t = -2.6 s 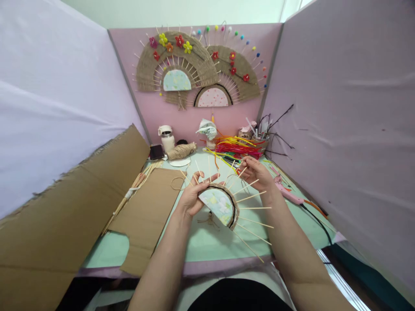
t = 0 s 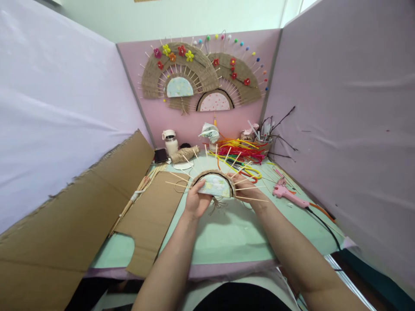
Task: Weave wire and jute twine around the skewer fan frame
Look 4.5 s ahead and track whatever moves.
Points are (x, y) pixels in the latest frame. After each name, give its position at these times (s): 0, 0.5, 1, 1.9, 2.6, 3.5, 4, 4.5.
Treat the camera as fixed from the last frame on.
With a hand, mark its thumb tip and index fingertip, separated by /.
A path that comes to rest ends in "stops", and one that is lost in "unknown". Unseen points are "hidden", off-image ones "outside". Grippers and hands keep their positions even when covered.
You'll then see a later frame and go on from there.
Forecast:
semicircular skewer fan frame: (213, 184) (211, 185) (209, 185) (208, 189) (203, 182) (200, 178) (216, 161) (196, 176)
jute twine strand: (237, 190) (236, 191) (235, 190) (244, 183) (236, 192) (235, 212) (221, 197) (219, 202)
left hand: (207, 179)/(212, 173) (202, 180)/(209, 170) (198, 179)/(200, 167) (201, 181)/(205, 168) (192, 177)/(193, 165) (190, 175)/(189, 165) (210, 182)/(210, 182) unknown
right hand: (222, 181)/(223, 182) (226, 181)/(228, 183) (228, 178)/(230, 182) (249, 162)/(246, 164) (231, 170)/(230, 172) (215, 188)/(213, 181) (227, 170)/(227, 174) (213, 186)/(212, 186)

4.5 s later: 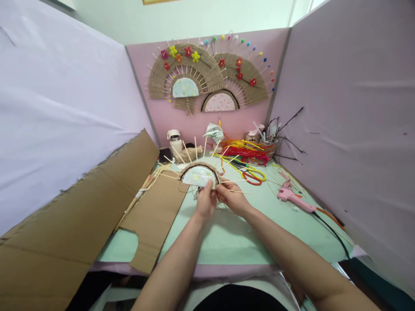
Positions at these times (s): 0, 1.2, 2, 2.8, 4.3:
semicircular skewer fan frame: (200, 175) (186, 175) (187, 175) (188, 177) (191, 175)
jute twine strand: (222, 202) (230, 208) (234, 204) (236, 216) (236, 215)
right hand: (216, 186)/(215, 187) (223, 179)/(224, 183) (235, 172)/(235, 174) (213, 198)/(217, 203) (215, 196)/(218, 200)

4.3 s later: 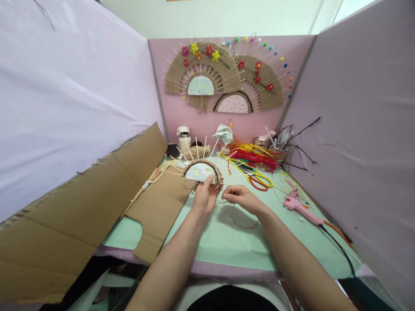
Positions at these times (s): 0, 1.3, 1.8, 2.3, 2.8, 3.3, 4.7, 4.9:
semicircular skewer fan frame: (201, 172) (197, 171) (202, 172) (215, 177) (208, 174) (205, 173) (207, 170) (207, 169)
jute twine strand: (243, 217) (237, 215) (242, 213) (244, 207) (242, 205) (241, 205) (238, 209) (238, 209)
left hand: (214, 175)/(214, 172) (209, 173)/(207, 170) (214, 174)/(212, 173) (229, 183)/(227, 178) (222, 178)/(220, 174) (216, 175)/(216, 176) (215, 175)/(220, 178) (215, 174)/(220, 177)
right hand: (224, 195)/(225, 199) (217, 203)/(221, 207) (222, 191)/(228, 197) (235, 178)/(236, 181) (232, 180)/(232, 185) (229, 187)/(231, 194) (256, 181)/(258, 179) (258, 182)/(263, 182)

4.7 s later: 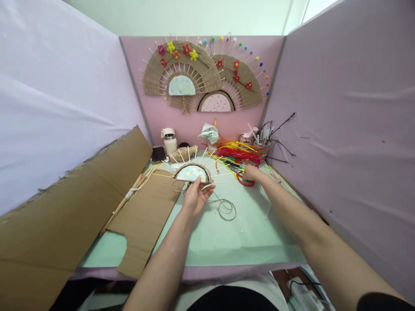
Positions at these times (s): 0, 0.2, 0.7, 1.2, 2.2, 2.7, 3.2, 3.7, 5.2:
red and yellow scissors: (242, 176) (245, 176) (266, 195) (250, 196) (242, 194) (242, 194) (241, 187) (240, 182) (240, 182)
left hand: (201, 177)/(206, 179) (201, 176)/(206, 179) (198, 174)/(205, 179) (203, 176)/(206, 177) (204, 177)/(208, 175) (203, 176)/(205, 174) (193, 174)/(205, 174) (195, 175)/(206, 173) (203, 179)/(203, 179)
right hand: (243, 178)/(245, 176) (244, 179)/(249, 179) (261, 203)/(266, 194) (247, 199)/(257, 197) (240, 197)/(248, 193) (241, 196)/(249, 194) unknown

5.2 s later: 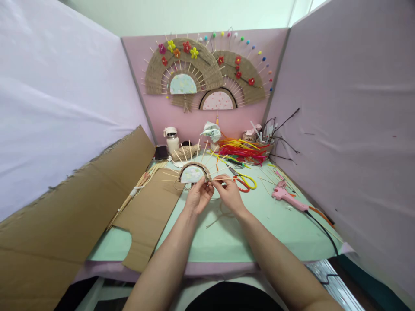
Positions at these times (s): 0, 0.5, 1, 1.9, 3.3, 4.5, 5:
pink hot glue gun: (287, 197) (287, 197) (287, 197) (286, 193) (229, 200) (230, 200) (252, 195)
right hand: (213, 181)/(212, 183) (214, 180)/(213, 182) (215, 179)/(214, 181) (285, 197)/(290, 194) (237, 210)/(230, 215) (236, 209)/(233, 219) (255, 196)/(252, 196)

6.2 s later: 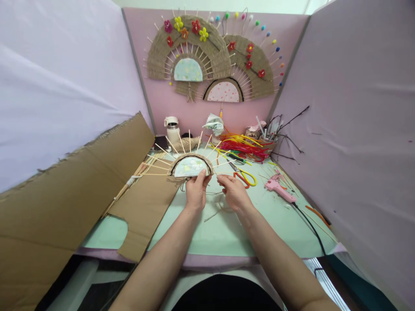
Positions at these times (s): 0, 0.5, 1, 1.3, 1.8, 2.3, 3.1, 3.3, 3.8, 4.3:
semicircular skewer fan frame: (191, 166) (192, 167) (194, 167) (193, 167) (195, 167) (199, 167) (197, 166) (197, 166) (199, 166) (201, 168)
left hand: (205, 169)/(204, 169) (205, 169)/(204, 169) (207, 170)/(205, 171) (205, 170)/(204, 170) (207, 170)/(205, 171) (210, 172)/(209, 172) (209, 170)/(208, 171) (211, 172)/(210, 170) (214, 172)/(212, 171) (215, 173)/(213, 172)

